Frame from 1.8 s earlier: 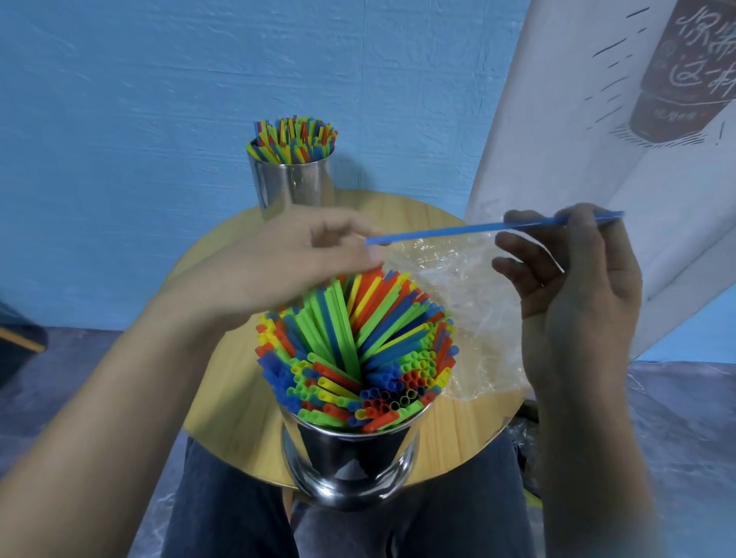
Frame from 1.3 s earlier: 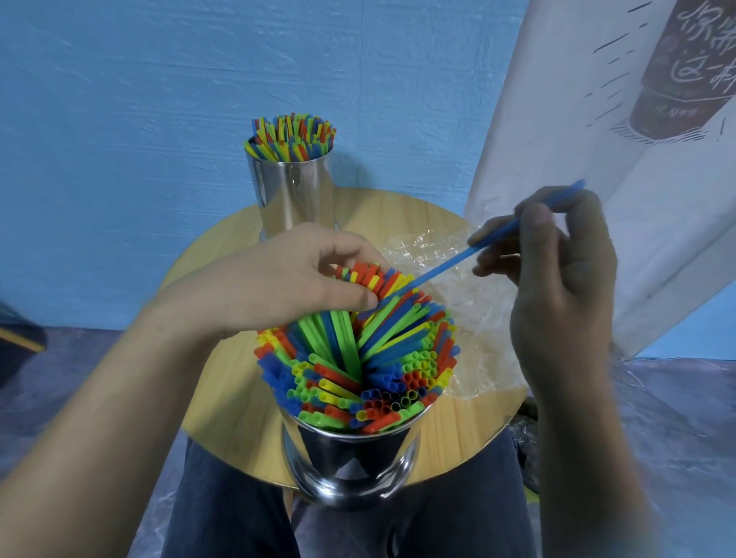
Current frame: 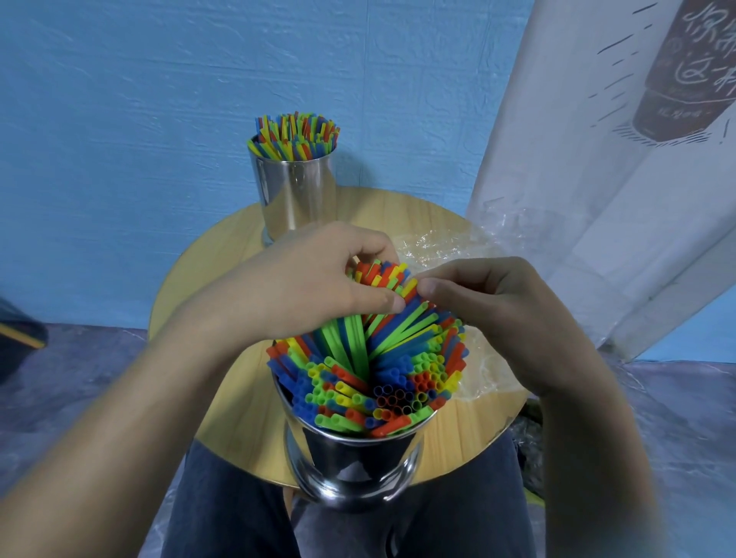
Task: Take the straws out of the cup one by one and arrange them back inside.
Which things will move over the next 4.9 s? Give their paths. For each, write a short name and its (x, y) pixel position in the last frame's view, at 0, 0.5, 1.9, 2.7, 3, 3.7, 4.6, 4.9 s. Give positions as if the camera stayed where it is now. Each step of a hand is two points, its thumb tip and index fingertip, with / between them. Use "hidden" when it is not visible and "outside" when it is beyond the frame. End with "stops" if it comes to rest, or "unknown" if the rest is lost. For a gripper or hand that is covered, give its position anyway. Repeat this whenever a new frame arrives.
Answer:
red plastic straw: hidden (399, 302) (508, 208) (420, 290) (412, 300) hidden hidden hidden
left hand: (414, 298)/(396, 289) (420, 293)/(416, 263) (387, 221)/(379, 220) (416, 298)/(401, 288) (418, 292)/(398, 285) (421, 296)/(407, 278) (436, 268)/(426, 256) (439, 263)/(428, 250)
right hand: (427, 281)/(408, 295) (434, 256)/(425, 269) (556, 212)/(527, 212) (447, 259)/(439, 256) (454, 248)/(438, 252) (423, 275)/(423, 279) (418, 281)/(413, 277) (405, 281)/(400, 271)

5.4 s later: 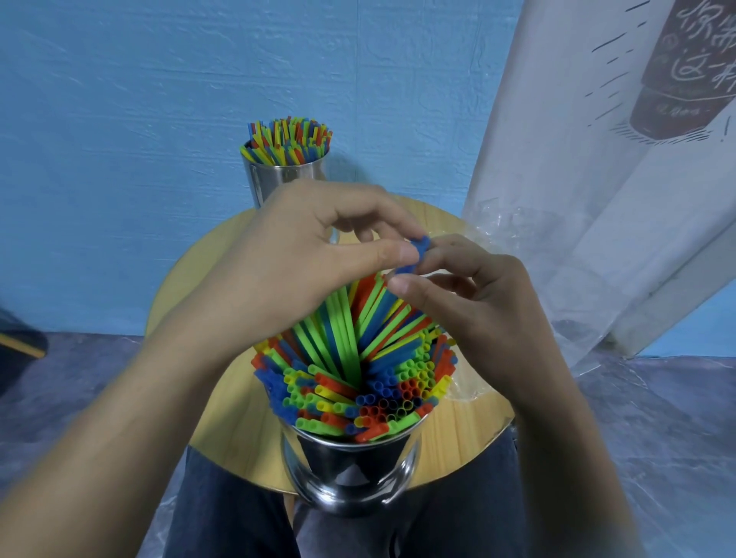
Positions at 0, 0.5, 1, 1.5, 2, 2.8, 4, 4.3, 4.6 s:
blue plastic straw: (388, 301) (393, 297) (386, 305) (331, 202) (359, 220) (507, 248) hidden hidden hidden
left hand: (414, 251)/(422, 240) (402, 244)/(407, 237) (425, 250)/(426, 246) (238, 103)/(241, 107) (264, 150)/(269, 164) (386, 267)/(394, 264) (382, 289)/(382, 284) (377, 281)/(375, 275) (389, 293)/(388, 281)
right hand: (393, 280)/(399, 286) (401, 278)/(398, 287) (391, 285)/(391, 288) (416, 270)/(401, 272) (449, 246)/(427, 227) (598, 197)/(559, 227) (417, 267)/(396, 279) (419, 276)/(393, 290) (416, 274)/(390, 292)

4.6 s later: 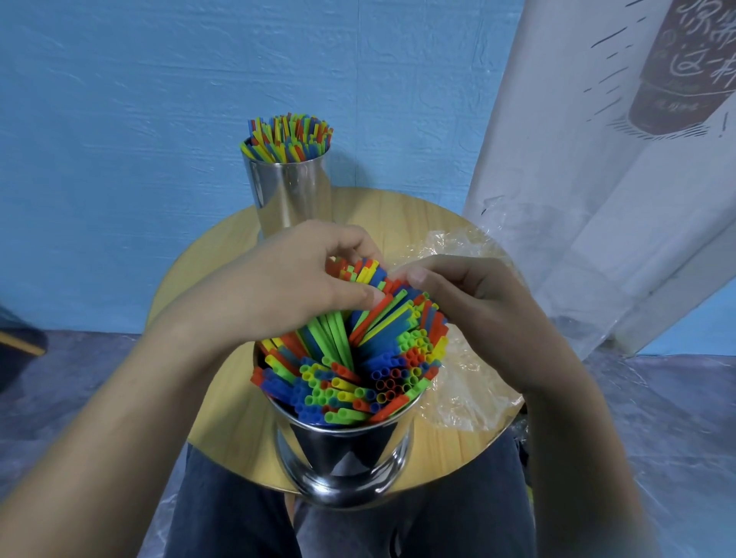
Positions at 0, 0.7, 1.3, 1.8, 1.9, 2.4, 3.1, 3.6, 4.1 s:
red plastic straw: hidden hidden (362, 250) (317, 199) (323, 206) (416, 204) (420, 280) (384, 304) hidden
left hand: (390, 291)/(390, 279) (400, 291)/(384, 290) (377, 198)/(373, 202) (263, 122)/(253, 96) (259, 129)/(245, 105) (300, 182)/(290, 181) (367, 295)/(366, 277) (384, 284)/(376, 275) (380, 308)/(394, 264)
right hand: (418, 272)/(391, 290) (414, 278)/(395, 288) (409, 271)/(401, 292) (409, 271)/(391, 281) (411, 268)/(390, 281) (482, 223)/(461, 197) (463, 228)/(442, 254) (427, 253)/(399, 258) (410, 273)/(389, 276)

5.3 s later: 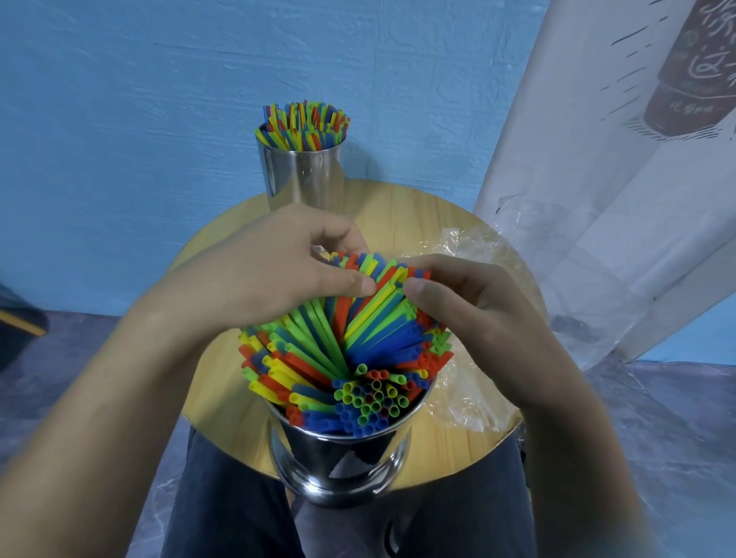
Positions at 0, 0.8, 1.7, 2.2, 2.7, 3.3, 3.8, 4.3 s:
blue plastic straw: hidden hidden (342, 209) (432, 187) (533, 242) (425, 280) hidden hidden
left hand: (389, 285)/(378, 276) (393, 276)/(376, 271) (321, 113)/(319, 75) (318, 146)/(305, 143) (402, 308)/(414, 266) (398, 281)/(381, 277) (396, 274)/(384, 273) (403, 255)/(393, 253)
right hand: (409, 281)/(384, 285) (418, 273)/(398, 281) (423, 269)/(399, 271) (505, 223)/(466, 222) (610, 198)/(562, 222) (445, 237)/(433, 246) (415, 254)/(392, 261) (426, 243)/(401, 261)

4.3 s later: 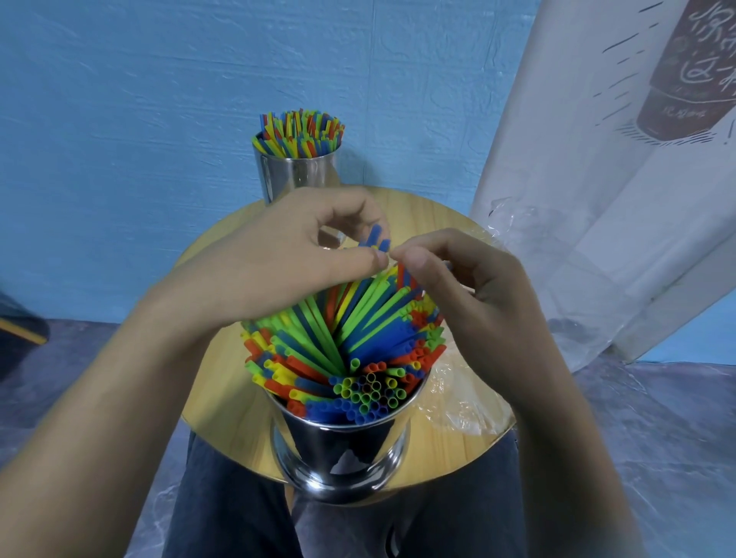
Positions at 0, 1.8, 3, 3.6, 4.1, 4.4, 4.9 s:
blue plastic straw: (355, 293) (493, 241) hidden hidden hidden hidden hidden
green plastic straw: hidden hidden (366, 260) (333, 171) (529, 217) (475, 259) (398, 289)
left hand: (393, 257)/(384, 256) (389, 292)/(389, 284) (391, 206)/(386, 205) (247, 100)/(243, 104) (375, 228)/(373, 233) (380, 286)/(394, 272) (385, 289)/(379, 278)
right hand: (414, 245)/(392, 263) (543, 201)/(522, 211) (417, 256)/(409, 269) (432, 251)/(416, 239) (598, 201)/(553, 210) (532, 212)/(500, 237) (417, 255)/(408, 233)

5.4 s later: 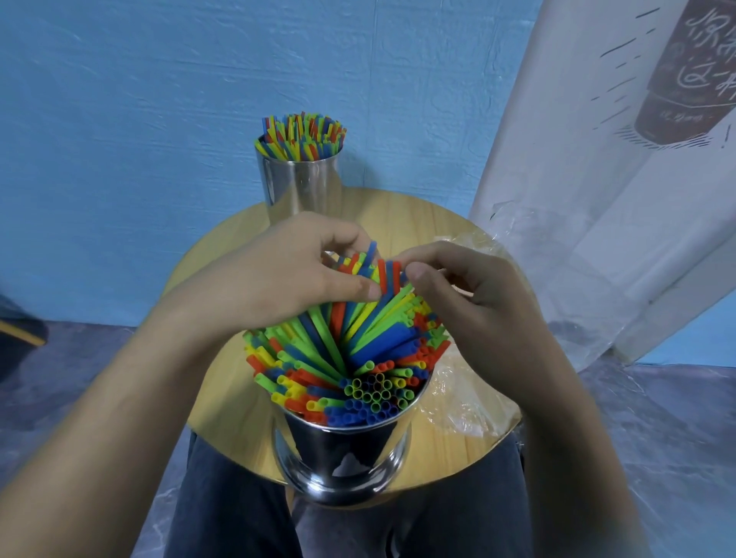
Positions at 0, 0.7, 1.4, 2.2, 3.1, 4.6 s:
yellow plastic straw: hidden hidden hidden (374, 289) (400, 185) hidden
left hand: (387, 288)/(365, 283) (394, 287)/(361, 284) (390, 295)/(379, 287) (407, 259)/(403, 250) (297, 131)/(284, 123) (394, 287)/(385, 276)
right hand: (417, 258)/(389, 273) (390, 275)/(390, 281) (414, 265)/(410, 263) (436, 248)/(408, 264) (477, 233)/(450, 222) (424, 257)/(397, 262)

